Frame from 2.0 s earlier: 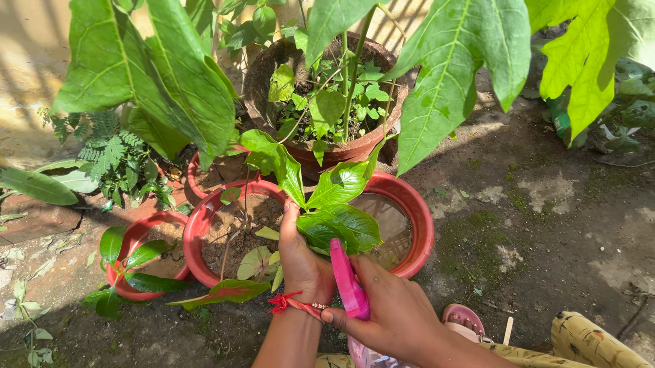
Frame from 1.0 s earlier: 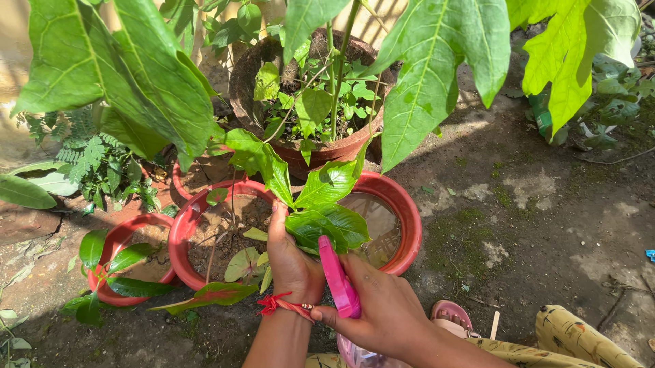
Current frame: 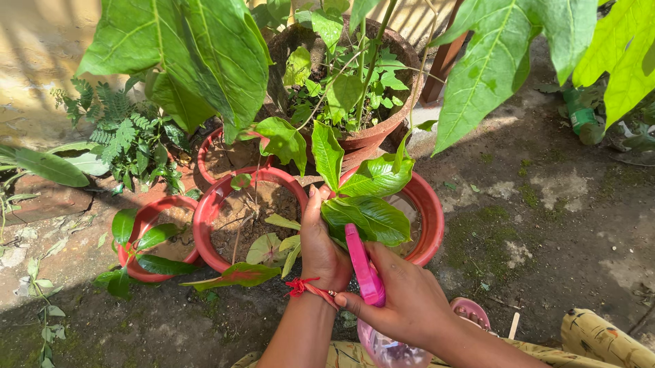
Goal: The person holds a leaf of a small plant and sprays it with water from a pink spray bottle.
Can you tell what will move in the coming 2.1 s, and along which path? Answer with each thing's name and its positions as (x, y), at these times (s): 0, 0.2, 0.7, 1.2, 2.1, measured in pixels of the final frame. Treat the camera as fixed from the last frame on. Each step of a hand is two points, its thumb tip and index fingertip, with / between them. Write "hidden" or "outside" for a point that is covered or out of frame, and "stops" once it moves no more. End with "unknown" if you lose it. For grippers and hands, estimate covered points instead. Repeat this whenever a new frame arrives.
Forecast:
pink spray bottle: (377, 303) (377, 302) (377, 304) (385, 293) (386, 293)
small plant's glossy green leaves: (361, 200) (360, 201) (361, 203) (362, 204) (351, 191)
left hand: (313, 189)/(331, 187) (315, 190)/(332, 187) (311, 189)/(337, 184) (312, 190)/(334, 188) (311, 189)/(322, 174)
right hand: (338, 301)/(358, 247) (338, 300)/(360, 245) (337, 303)/(357, 248) (349, 288)/(371, 239) (348, 292)/(368, 239)

